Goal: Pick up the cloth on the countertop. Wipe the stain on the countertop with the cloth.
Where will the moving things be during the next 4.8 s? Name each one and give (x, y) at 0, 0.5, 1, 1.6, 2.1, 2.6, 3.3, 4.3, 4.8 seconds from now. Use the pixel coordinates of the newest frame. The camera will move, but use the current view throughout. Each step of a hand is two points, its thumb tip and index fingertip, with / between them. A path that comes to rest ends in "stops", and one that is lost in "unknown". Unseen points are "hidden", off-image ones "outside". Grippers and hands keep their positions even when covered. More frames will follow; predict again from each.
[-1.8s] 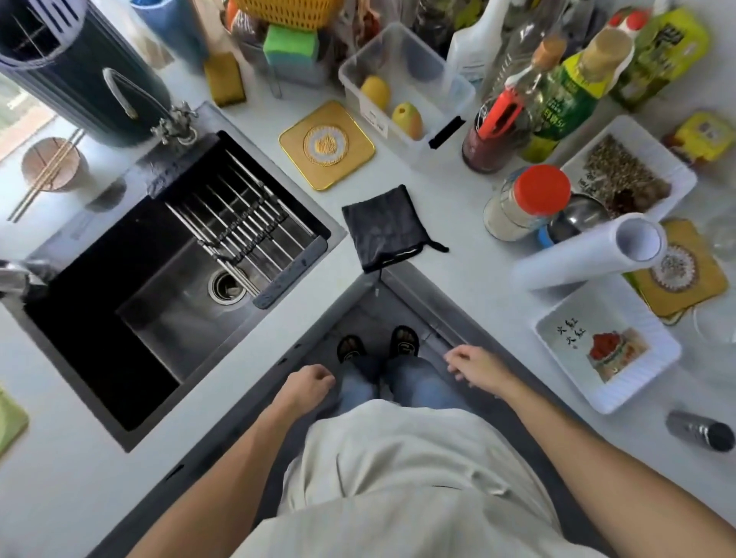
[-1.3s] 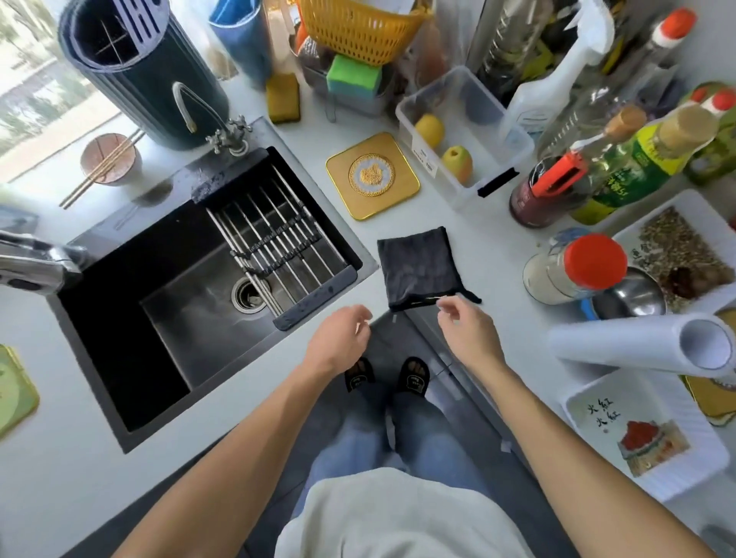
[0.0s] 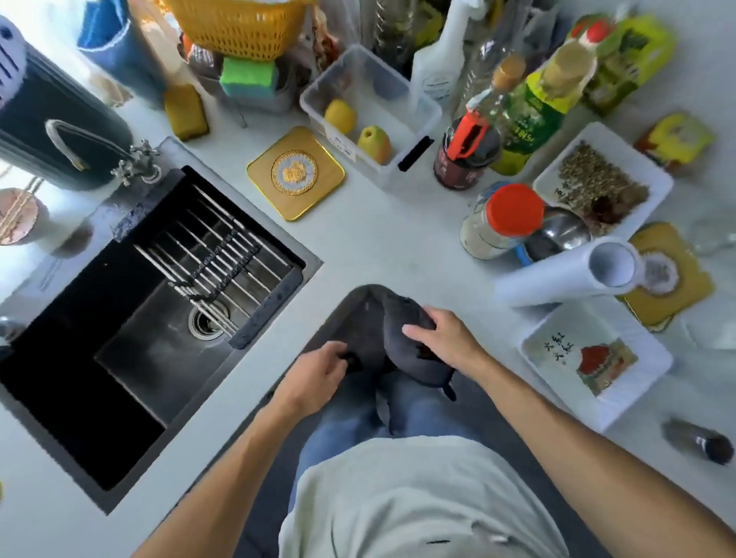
black cleaning cloth: (412, 342) (475, 447) outside outside outside outside outside outside outside
left hand: (339, 361)/(344, 346) (315, 398)/(317, 412) (459, 470)/(446, 465) (520, 553)/(503, 542) outside outside outside outside outside
right hand: (407, 328)/(412, 333) (475, 444)/(475, 447) outside outside outside outside outside outside outside

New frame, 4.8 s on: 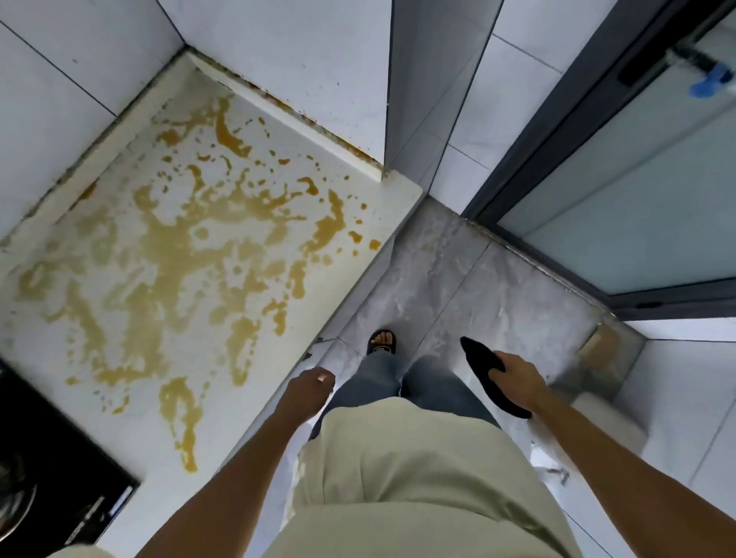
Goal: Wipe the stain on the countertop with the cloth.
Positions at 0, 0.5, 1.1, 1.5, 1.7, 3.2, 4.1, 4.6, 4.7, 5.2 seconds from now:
black cleaning cloth: (492, 377) (530, 297) (335, 200) (351, 230) (345, 229) (300, 214) (288, 266) (279, 292) (264, 299) (262, 249)
left hand: (328, 376)/(331, 385) (358, 331)/(368, 338) (347, 287)/(330, 273) (349, 295)/(327, 274) (350, 296)/(327, 274) (354, 303)/(328, 276) (363, 306)/(326, 286) (369, 309)/(333, 286) (368, 313)/(333, 285) (365, 315)/(332, 286)
right hand: (497, 374)/(489, 372) (532, 294)/(525, 296) (357, 209)/(329, 196) (343, 253)/(324, 234) (333, 250)/(318, 220) (300, 240)/(277, 212) (299, 283)/(270, 285) (291, 310)/(267, 324) (274, 318)/(248, 332) (267, 269)/(239, 262)

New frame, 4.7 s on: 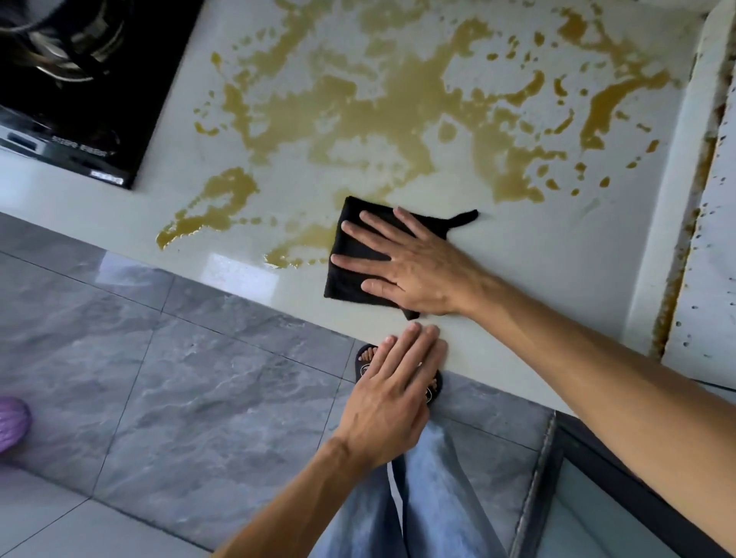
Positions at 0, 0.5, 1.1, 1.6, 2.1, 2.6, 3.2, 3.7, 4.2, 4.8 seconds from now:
black cleaning cloth: (386, 254) (455, 224) (541, 211) (571, 196) (595, 186) (613, 156) (589, 125) (545, 175) (544, 185) (566, 139)
left hand: (412, 397)/(435, 339) (408, 393)/(434, 338) (413, 387)/(435, 340) (411, 386)/(436, 342) (436, 342)/(454, 309) (476, 261)/(487, 225) stops
right hand: (365, 278)/(337, 250) (429, 242)/(426, 199) (510, 209)/(533, 172) (539, 183)/(570, 153) (562, 174)/(595, 141) (578, 145)/(615, 113) (555, 117)/(588, 83) (519, 160)/(548, 117) (524, 135)/(546, 139) (534, 175)/(542, 153)

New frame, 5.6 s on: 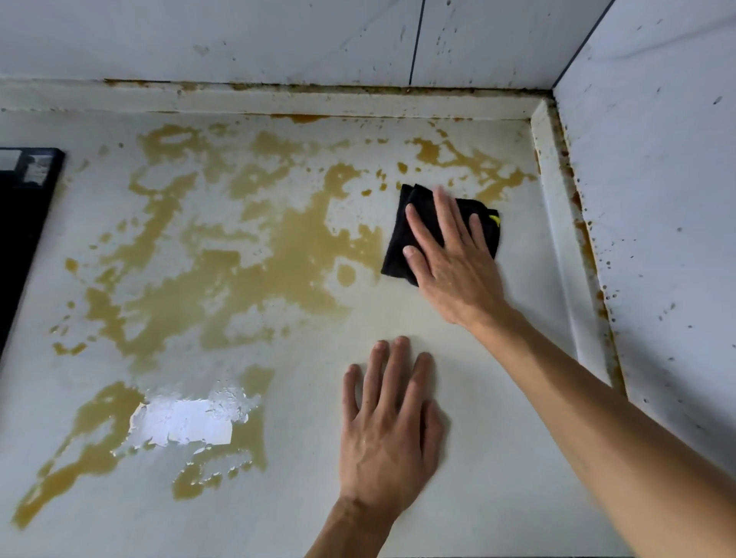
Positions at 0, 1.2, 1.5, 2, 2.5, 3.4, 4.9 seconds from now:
black cleaning cloth: (439, 234) (496, 245) (482, 174) (492, 154) (499, 176) (461, 152) (357, 145)
right hand: (411, 249)/(415, 208) (468, 258)/(475, 218) (454, 177)/(469, 144) (469, 153)/(484, 122) (477, 177)/(504, 147) (432, 159)/(452, 123) (331, 164)/(336, 122)

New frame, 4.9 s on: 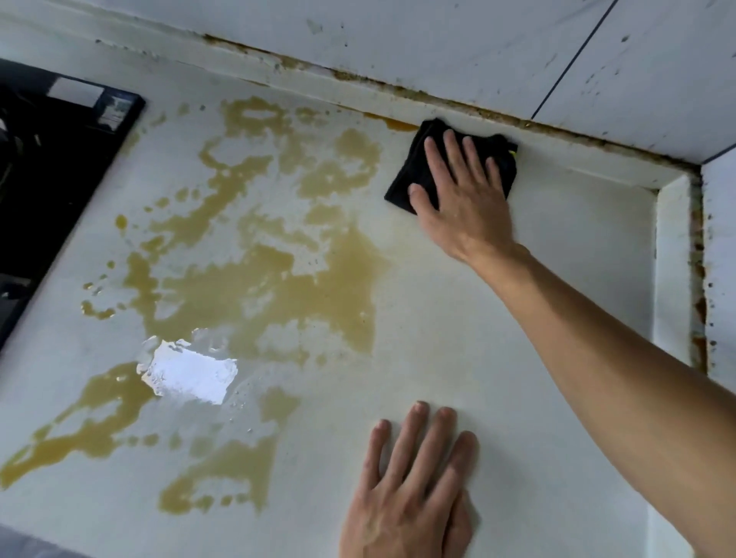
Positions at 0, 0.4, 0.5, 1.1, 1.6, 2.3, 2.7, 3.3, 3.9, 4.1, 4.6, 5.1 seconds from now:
black cleaning cloth: (452, 171) (418, 223) (419, 192) (397, 267) (373, 317) (261, 428) (236, 472) (263, 397) (275, 400) (271, 402) (251, 422) (238, 440)
left hand: (452, 495)/(462, 440) (453, 495)/(457, 434) (453, 494)/(456, 435) (454, 489)/(454, 433) (409, 539)/(404, 472) (412, 542)/(394, 471) (410, 543)/(398, 490) (409, 543)/(393, 472) stops
right hand: (418, 186)/(436, 139) (385, 246)/(386, 195) (387, 212)/(394, 166) (367, 295)/(368, 241) (345, 353)/(342, 293) (276, 468)/(218, 443) (250, 521)/(191, 494) (238, 412)/(227, 346) (225, 368)/(231, 342) (226, 376)/(200, 349) (188, 401)/(203, 366) (180, 419)/(197, 393)

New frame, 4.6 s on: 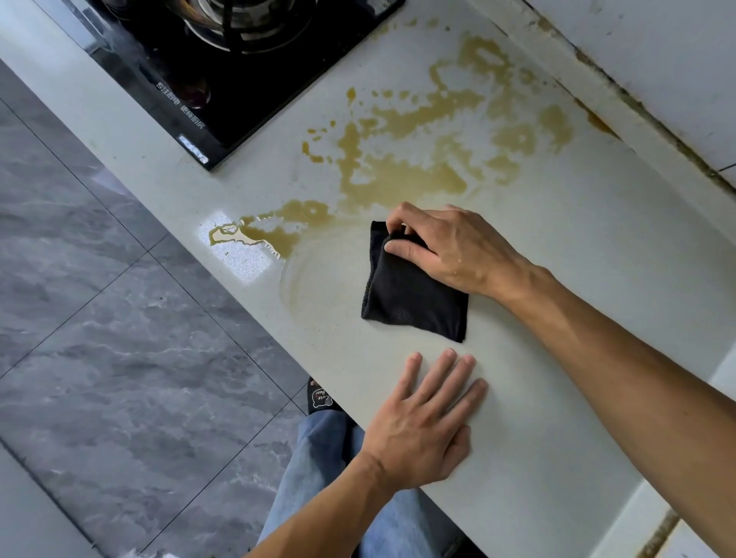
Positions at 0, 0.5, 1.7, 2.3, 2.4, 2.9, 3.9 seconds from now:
black cleaning cloth: (415, 282) (421, 284) (490, 285) (447, 279) (404, 271) (320, 226) (308, 174)
left hand: (459, 421)/(470, 374) (459, 423)/(470, 375) (459, 425)/(471, 377) (405, 391)/(389, 343) (405, 393)/(389, 346) (407, 403)/(390, 347) (400, 409)/(389, 353)
right hand: (387, 245)/(395, 229) (395, 251)/(405, 241) (516, 227)/(523, 223) (424, 292)/(418, 244) (383, 285)/(371, 238) (299, 244)/(284, 197) (282, 184)/(284, 138)

